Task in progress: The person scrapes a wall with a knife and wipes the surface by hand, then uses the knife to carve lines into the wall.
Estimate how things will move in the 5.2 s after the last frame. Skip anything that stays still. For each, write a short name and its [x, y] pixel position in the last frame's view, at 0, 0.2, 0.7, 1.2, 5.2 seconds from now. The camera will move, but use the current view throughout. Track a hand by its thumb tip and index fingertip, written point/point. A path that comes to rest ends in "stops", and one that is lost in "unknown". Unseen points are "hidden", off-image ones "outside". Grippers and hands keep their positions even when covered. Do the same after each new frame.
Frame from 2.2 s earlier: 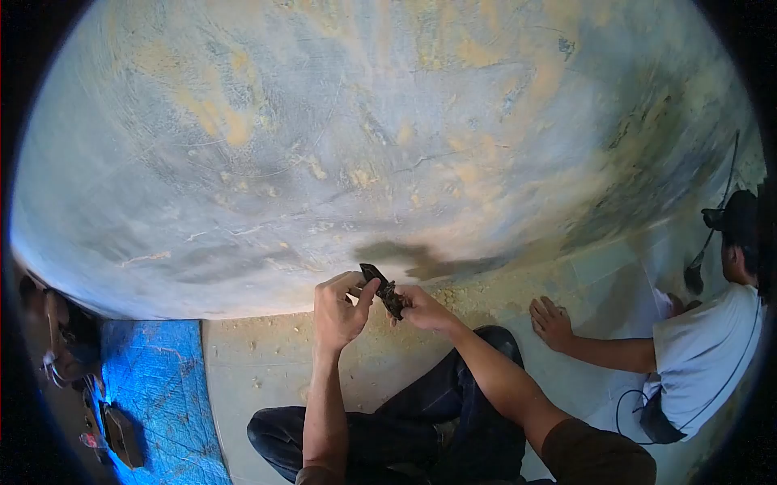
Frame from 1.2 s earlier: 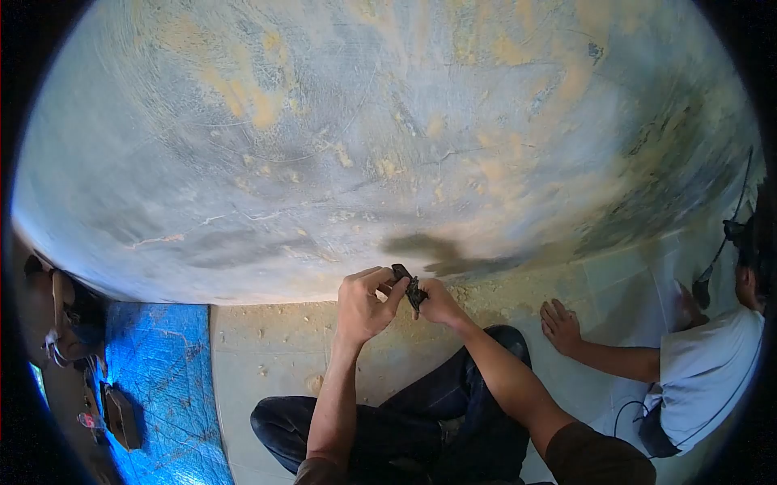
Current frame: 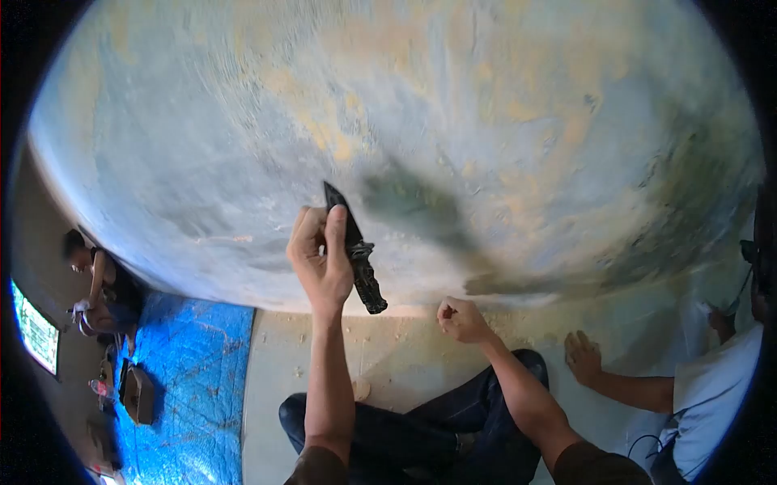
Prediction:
black folding knife with ornate handle: [358, 251] [346, 252] [363, 243] [383, 220] [406, 195]
left hand: [335, 208]/[336, 232] [317, 209]/[319, 238] [331, 200]/[344, 225] [349, 178]/[358, 209] [352, 155]/[378, 180]
right hand: [443, 316]/[444, 315] [514, 246]/[510, 242] outside outside unknown

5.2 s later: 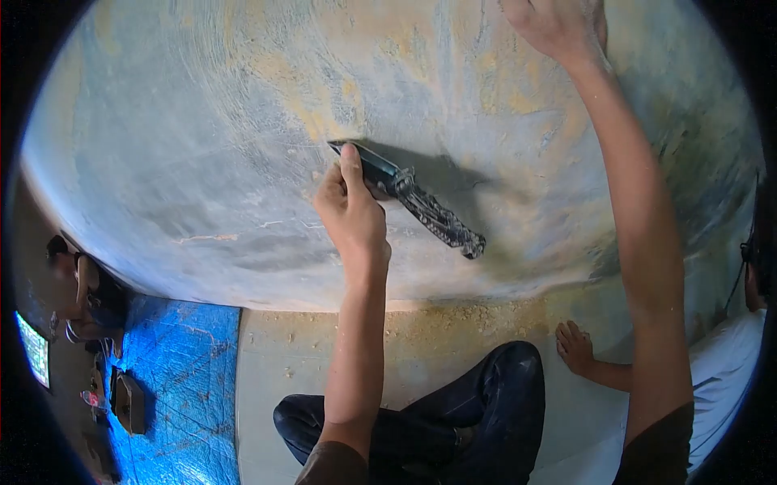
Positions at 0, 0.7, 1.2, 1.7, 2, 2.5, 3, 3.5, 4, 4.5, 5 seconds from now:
black folding knife with ornate handle: [404, 188] [409, 166] [416, 175] [412, 163] [416, 184] [388, 178] [394, 161] [390, 145] [374, 165] [398, 186] [391, 160]
left hand: [347, 146]/[375, 172] [343, 130]/[371, 152] [352, 138]/[382, 164] [347, 130]/[374, 153] [353, 144]/[379, 176] [329, 135]/[359, 159] [331, 128]/[360, 158] [324, 108]/[352, 141] [316, 128]/[343, 149] [339, 153]/[362, 180] [326, 130]/[353, 143]

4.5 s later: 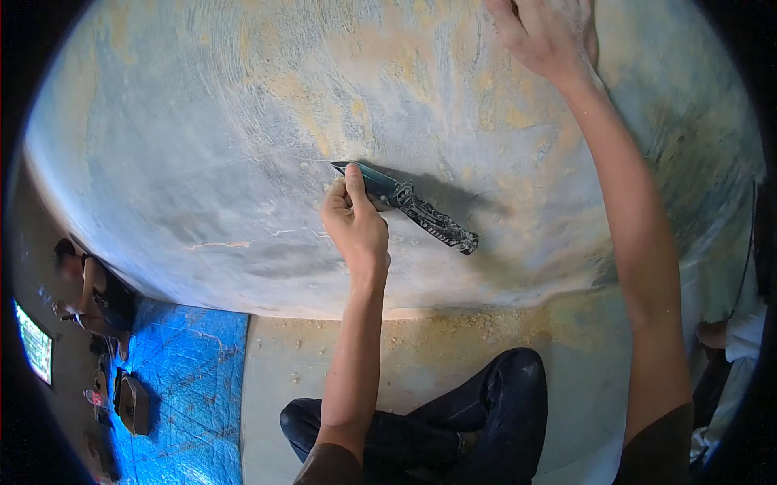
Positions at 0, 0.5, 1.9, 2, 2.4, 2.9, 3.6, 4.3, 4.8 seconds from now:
black folding knife with ornate handle: [403, 198] [396, 174] [397, 175] [396, 170] [389, 159] [385, 158] [373, 135] [399, 185] [408, 224]
left hand: [349, 167]/[370, 193] [337, 146]/[361, 158] [336, 147]/[360, 162] [336, 146]/[359, 158] [328, 139]/[351, 153] [326, 135]/[349, 148] [313, 116]/[339, 132] [338, 145]/[362, 169] [362, 189]/[375, 220]

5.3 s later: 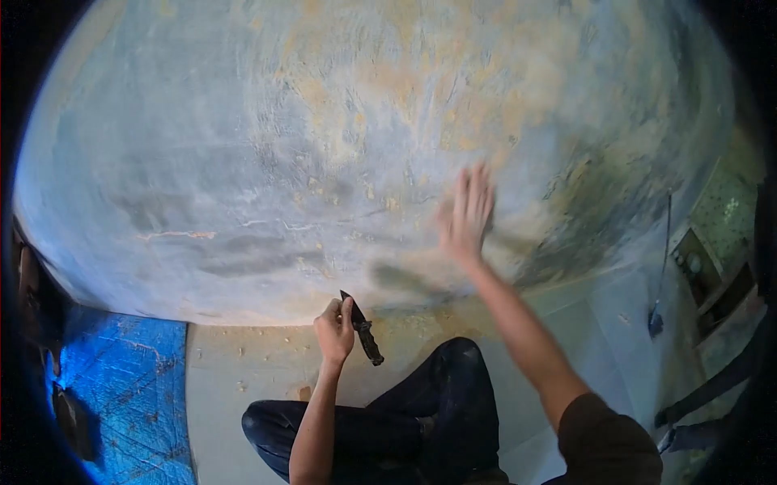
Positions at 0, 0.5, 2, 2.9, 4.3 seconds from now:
left hand: [346, 297]/[346, 312] [352, 301]/[352, 319] [332, 315]/[329, 319] [330, 310]/[326, 317] [327, 316]/[327, 321]
right hand: [440, 209]/[466, 171] [378, 352]/[375, 343] [371, 349]/[375, 345] stops

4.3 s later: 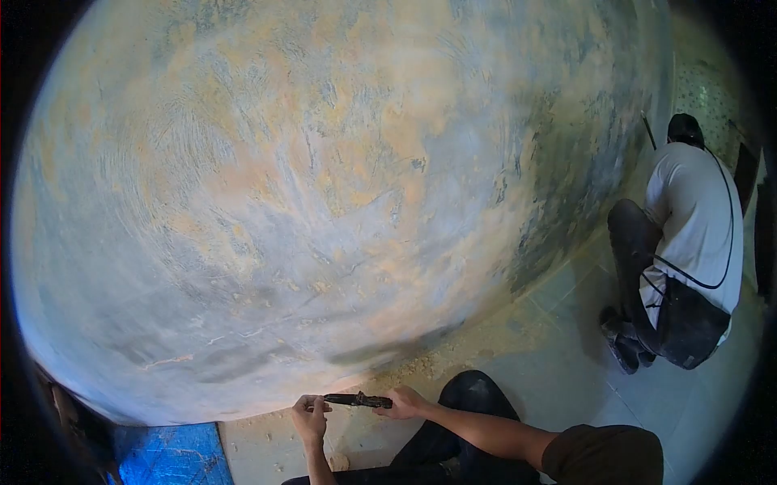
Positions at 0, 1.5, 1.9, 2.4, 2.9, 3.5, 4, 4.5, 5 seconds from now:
black folding knife with ornate handle: [358, 400] [357, 398] [360, 399] [357, 400] [357, 403] [358, 399] [371, 384] [425, 323] [450, 250]
left hand: [319, 397]/[321, 401] [331, 400]/[329, 399] [325, 395]/[327, 398] [323, 394]/[326, 400] [318, 396]/[325, 406] [292, 393]/[300, 403] [164, 131]/[126, 131] [218, 36]/outside [221, 39]/outside
right hand: [375, 411]/[383, 404] [372, 409]/[378, 401] [375, 410]/[380, 404] [374, 410]/[384, 403] [374, 412]/[379, 404] [375, 410]/[380, 402] [379, 398]/[390, 395] [423, 337]/[429, 343] [458, 264]/[444, 280]

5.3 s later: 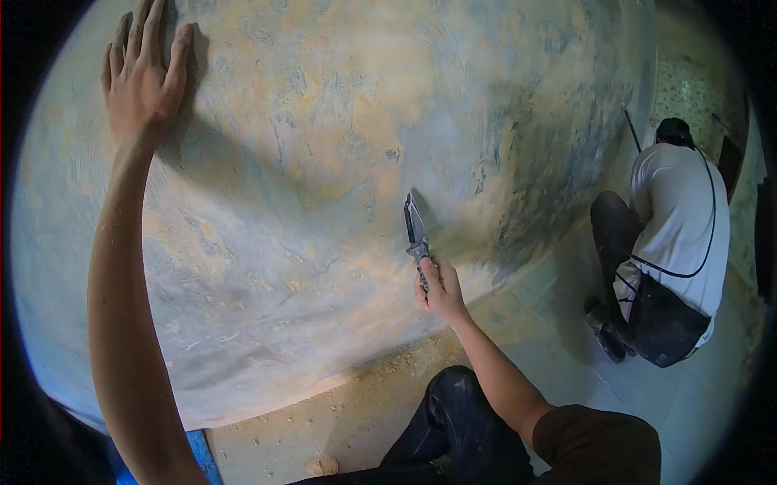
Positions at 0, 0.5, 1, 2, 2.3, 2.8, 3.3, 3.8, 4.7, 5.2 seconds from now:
black folding knife with ornate handle: [419, 249] [404, 227] [397, 220] [394, 227] [393, 246] [387, 234] [381, 222] [389, 223] [410, 240] [413, 233]
right hand: [425, 258]/[415, 272] [407, 239]/[405, 256] [401, 233]/[400, 254] [399, 235]/[392, 261] [394, 247]/[388, 272] [391, 239]/[383, 266] [386, 231]/[380, 260] [393, 230]/[387, 259] [412, 244]/[417, 271] [411, 237]/[418, 258]

